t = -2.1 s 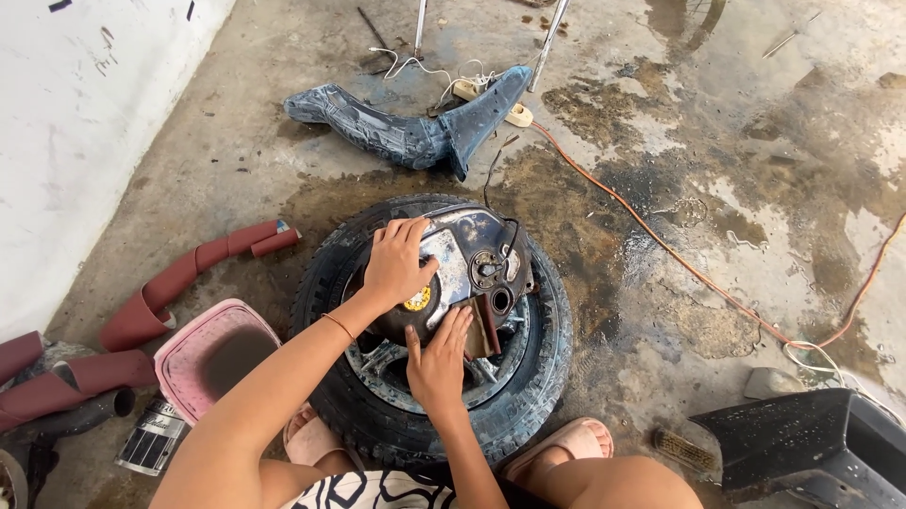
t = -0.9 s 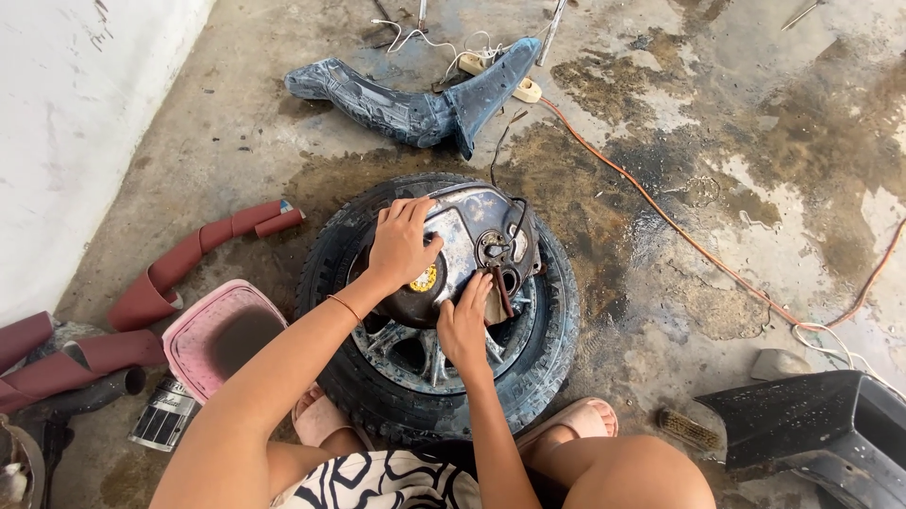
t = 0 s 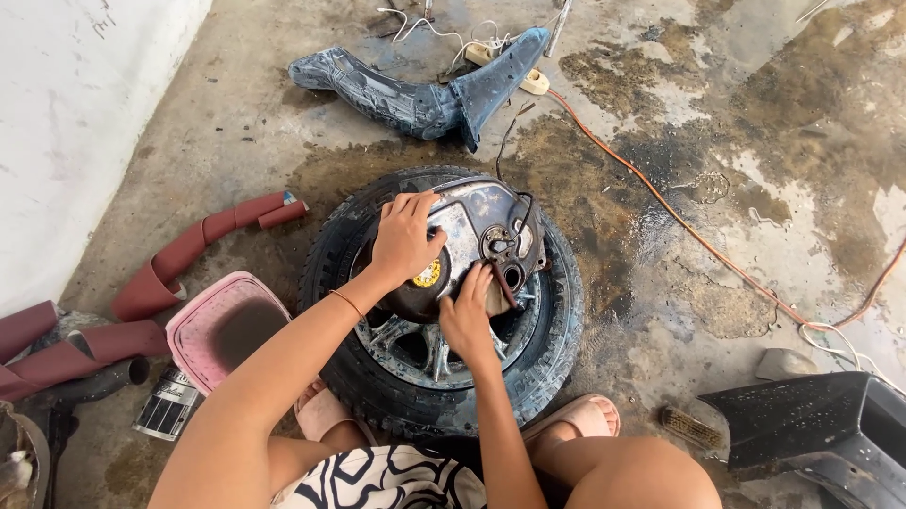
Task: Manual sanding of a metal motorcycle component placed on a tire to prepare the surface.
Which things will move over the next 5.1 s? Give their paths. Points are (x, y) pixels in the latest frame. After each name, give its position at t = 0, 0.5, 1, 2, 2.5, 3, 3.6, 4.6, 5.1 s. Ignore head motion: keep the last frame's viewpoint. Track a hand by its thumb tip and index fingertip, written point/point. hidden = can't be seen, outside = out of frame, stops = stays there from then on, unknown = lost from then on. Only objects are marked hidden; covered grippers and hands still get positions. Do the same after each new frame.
right hand: (446, 303)/(478, 266) (448, 301)/(477, 260) (434, 298)/(463, 260) (429, 318)/(461, 279) (428, 309)/(460, 274) (422, 305)/(455, 273) (448, 287)/(480, 269) (427, 297)/(465, 275) (430, 288)/(472, 271)

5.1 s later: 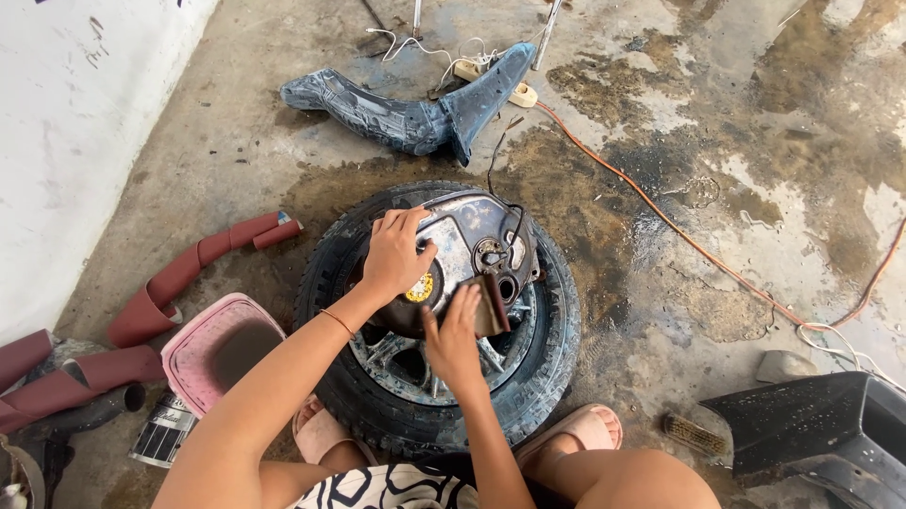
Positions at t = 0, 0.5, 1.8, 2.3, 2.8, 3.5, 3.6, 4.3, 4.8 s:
folded reddish-brown sandpaper piece: (488, 307) (497, 307) (455, 325) (484, 319) (497, 314) (449, 328) (450, 327) (493, 316) (467, 326)
right hand: (423, 303)/(465, 285) (434, 299)/(476, 285) (375, 337)/(426, 310) (415, 310)/(465, 300) (437, 303)/(480, 291) (371, 349)/(421, 313) (372, 348)/(421, 313) (426, 311)/(473, 294) (387, 329)/(442, 308)

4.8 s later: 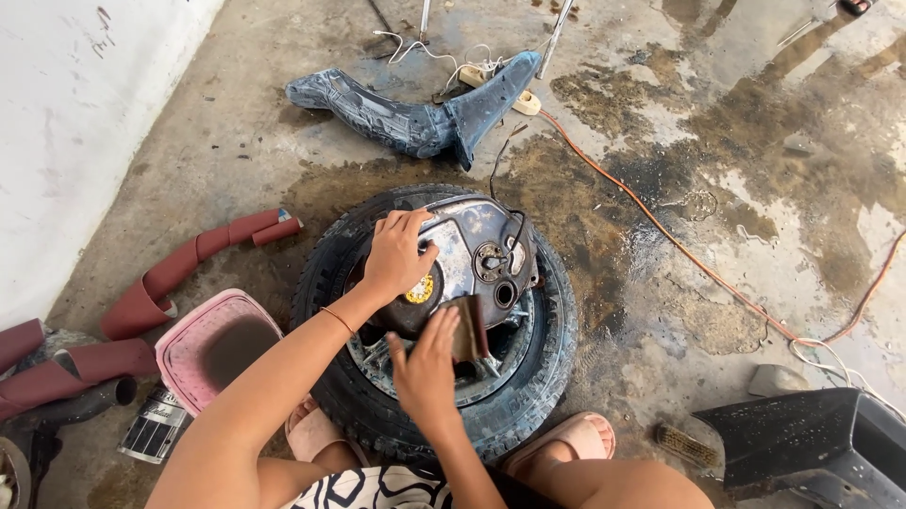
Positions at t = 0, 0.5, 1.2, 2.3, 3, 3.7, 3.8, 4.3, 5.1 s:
folded reddish-brown sandpaper piece: (467, 328) (479, 313) (499, 312) (458, 318) (491, 319) (481, 335) (464, 343) (479, 338) (459, 337)
right hand: (387, 329)/(442, 310) (400, 316)/(454, 295) (435, 311)/(486, 296) (446, 335)/(446, 307) (448, 312)/(481, 290) (432, 315)/(473, 302) (404, 332)/(451, 311) (427, 319)/(471, 304) (397, 339)/(443, 309)

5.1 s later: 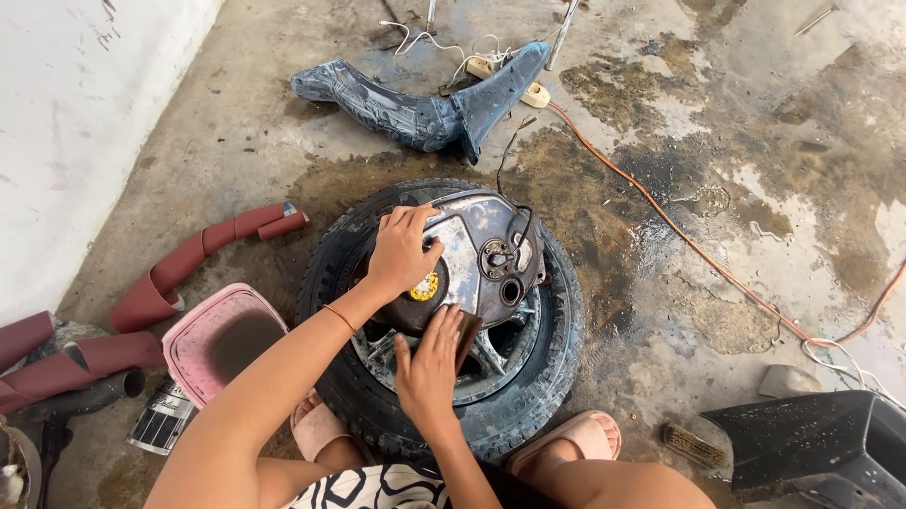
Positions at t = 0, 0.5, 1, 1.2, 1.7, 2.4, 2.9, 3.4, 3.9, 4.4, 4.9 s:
folded reddish-brown sandpaper piece: (463, 335) (472, 337) (502, 320) (502, 320) (505, 320) (472, 322) (481, 320) (483, 310) (456, 326) (484, 314) (445, 327)
right hand: (399, 337)/(446, 306) (410, 325)/(457, 304) (452, 304)/(492, 290) (452, 304)/(491, 289) (475, 315)/(503, 286) (442, 341)/(459, 294) (453, 339)/(471, 291) (457, 314)/(477, 277) (422, 337)/(437, 303) (461, 319)/(485, 290) (414, 342)/(428, 310)

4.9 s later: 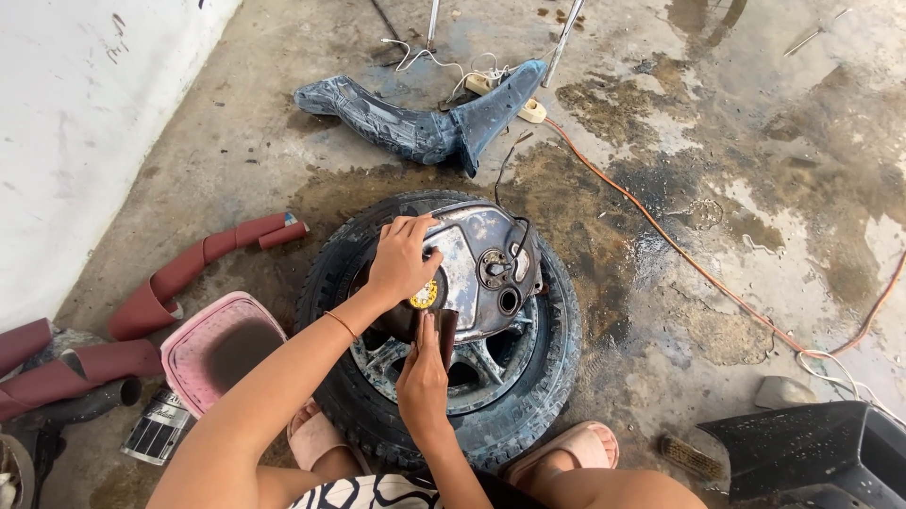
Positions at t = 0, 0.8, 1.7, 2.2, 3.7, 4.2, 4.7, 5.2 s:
folded reddish-brown sandpaper piece: (444, 334) (506, 316) (461, 321) (479, 317) (494, 322) (472, 341) (482, 325) (470, 334)
right hand: (414, 349)/(428, 317) (469, 316)/(495, 293) (408, 344)/(451, 302) (428, 322)/(473, 287) (451, 328)/(487, 303) (417, 346)/(470, 321) (451, 321)/(496, 304) (447, 338)/(483, 314)

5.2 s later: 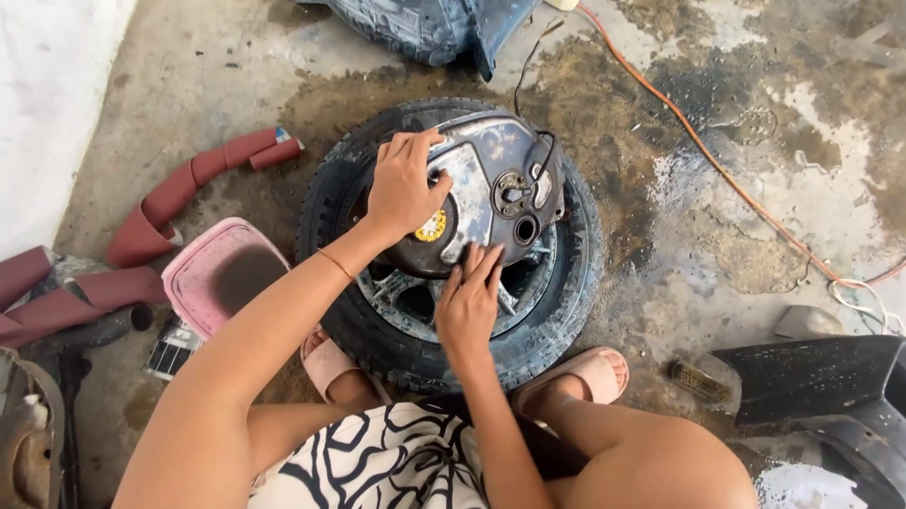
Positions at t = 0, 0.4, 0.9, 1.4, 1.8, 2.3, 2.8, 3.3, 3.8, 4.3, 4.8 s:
folded reddish-brown sandpaper piece: (483, 266) (492, 258) (520, 261) (462, 270) (478, 269) (491, 260) (478, 256) (489, 217) (476, 236) (482, 224) (491, 214)
right hand: (457, 270)/(499, 243) (467, 263)/(502, 232) (548, 258)/(542, 243) (410, 274)/(476, 244) (420, 273)/(485, 249) (427, 254)/(491, 229) (427, 264)/(475, 230) (441, 225)/(495, 192) (419, 245)/(477, 207) (434, 236)/(474, 200) (444, 221)/(481, 189)

